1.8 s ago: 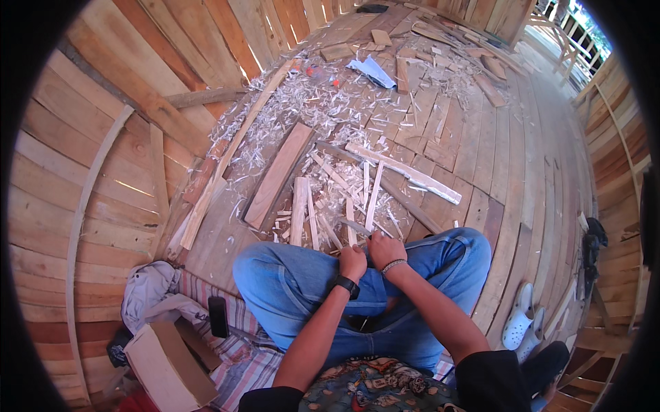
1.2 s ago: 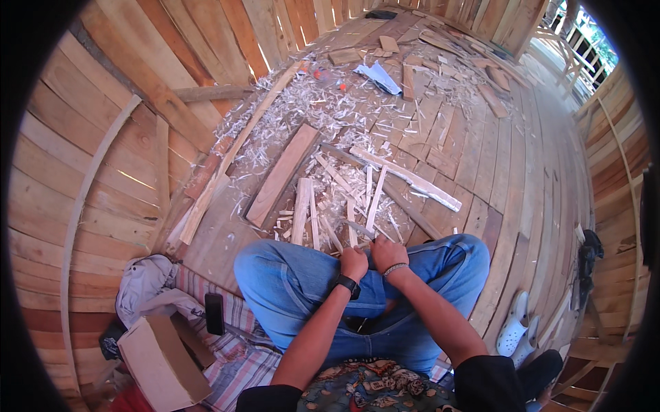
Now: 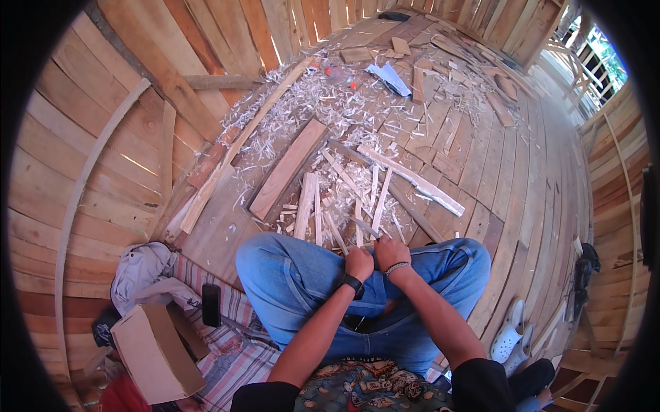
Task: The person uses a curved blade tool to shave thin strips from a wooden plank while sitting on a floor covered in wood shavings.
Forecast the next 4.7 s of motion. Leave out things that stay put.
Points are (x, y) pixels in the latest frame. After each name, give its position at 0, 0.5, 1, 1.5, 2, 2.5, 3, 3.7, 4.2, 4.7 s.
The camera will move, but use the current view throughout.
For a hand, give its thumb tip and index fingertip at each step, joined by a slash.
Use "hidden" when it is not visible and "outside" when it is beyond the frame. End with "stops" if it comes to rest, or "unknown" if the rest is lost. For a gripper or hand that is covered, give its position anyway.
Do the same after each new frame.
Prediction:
curved blade knife: (366, 227) (368, 214) (367, 231) (366, 226) (364, 222) (368, 224) (368, 215) (371, 215) (371, 213) (374, 239)
right hand: (374, 242)/(384, 244) (373, 231)/(382, 235) (376, 246)/(387, 249) (373, 243)/(385, 245) (372, 238)/(383, 240) (373, 238)/(384, 241) (371, 227)/(380, 231) (376, 229)/(385, 234) (375, 229)/(383, 232) (381, 251)/(393, 255)

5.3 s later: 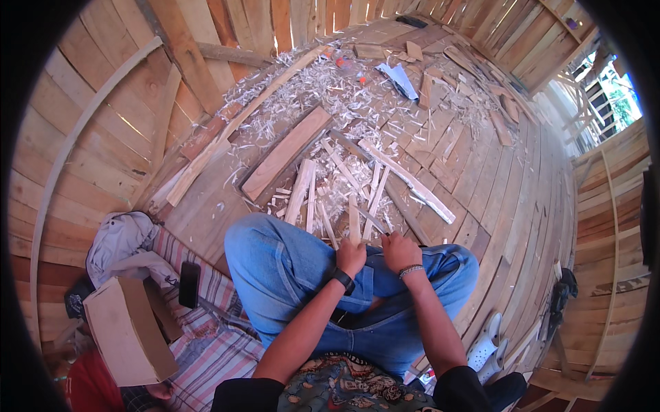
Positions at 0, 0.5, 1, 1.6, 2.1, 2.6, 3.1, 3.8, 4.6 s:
curved blade knife: (373, 220) (369, 223) (364, 226) (362, 232) (356, 226) (366, 232) (366, 228) (366, 228) (363, 223)
right hand: (383, 237)/(394, 244) (380, 236)/(391, 243) (374, 240)/(384, 244) (371, 245)/(382, 249) (366, 242)/(376, 245) (374, 244)/(386, 249) (376, 242)/(387, 247) (373, 242)/(382, 246) (369, 239)/(379, 244)

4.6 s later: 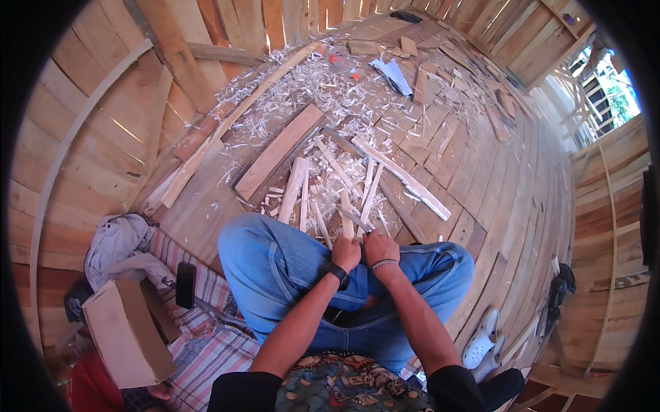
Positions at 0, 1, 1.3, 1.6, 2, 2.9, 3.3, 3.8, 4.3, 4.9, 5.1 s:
left hand: (356, 238)/(348, 244) (357, 237)/(349, 242) (356, 236)/(349, 243) (356, 236)/(350, 243) (358, 238)/(349, 243) (357, 240)/(349, 244) (362, 243)/(356, 250) stops

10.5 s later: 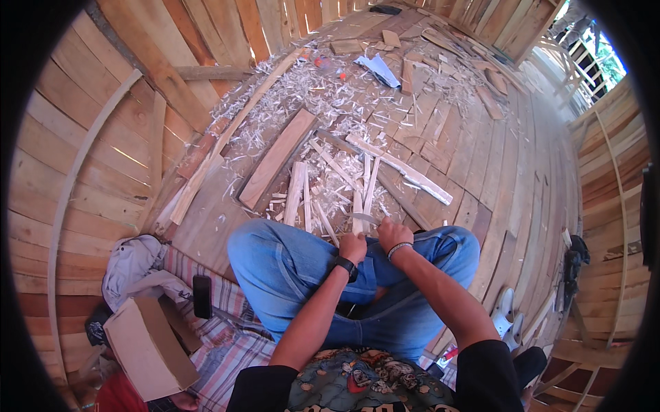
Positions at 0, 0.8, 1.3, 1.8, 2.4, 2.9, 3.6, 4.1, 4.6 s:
curved blade knife: (367, 217) (367, 217) (368, 217) (364, 216) (372, 217) (362, 219) (358, 204) (359, 214) (359, 216)
long thin pale wooden stick: (371, 186) (371, 186) (371, 186) (371, 186) (402, 195) stops
right hand: (378, 227)/(387, 227) (385, 228)/(389, 229) (381, 229)/(389, 227) (380, 227)/(385, 227) (381, 216)/(390, 219) (372, 225)/(382, 224) stops

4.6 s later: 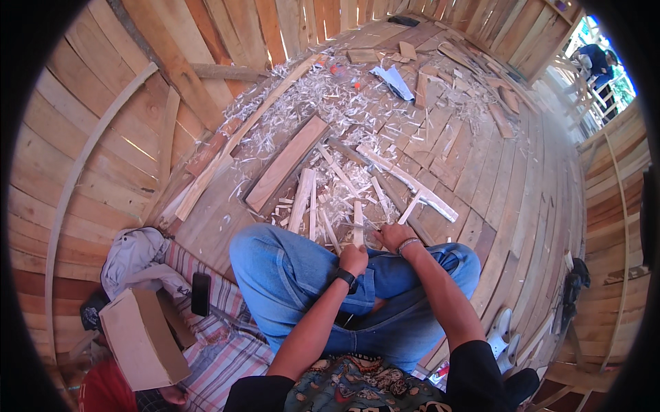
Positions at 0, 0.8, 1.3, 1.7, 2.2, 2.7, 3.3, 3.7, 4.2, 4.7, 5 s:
curved blade knife: (364, 228) (363, 226) (368, 231) (370, 229) (370, 231) (369, 229) (370, 236) (369, 238) (367, 234) (379, 224) (374, 240)
right hand: (374, 234)/(386, 236) (374, 234)/(385, 240) (381, 240)/(393, 243) (382, 245)/(392, 245) (381, 244)/(388, 247) (383, 241)/(386, 244) (380, 250)/(390, 253) (382, 253)/(394, 255) (379, 251)/(390, 254) (389, 241)/(399, 248) (387, 252)/(399, 255)

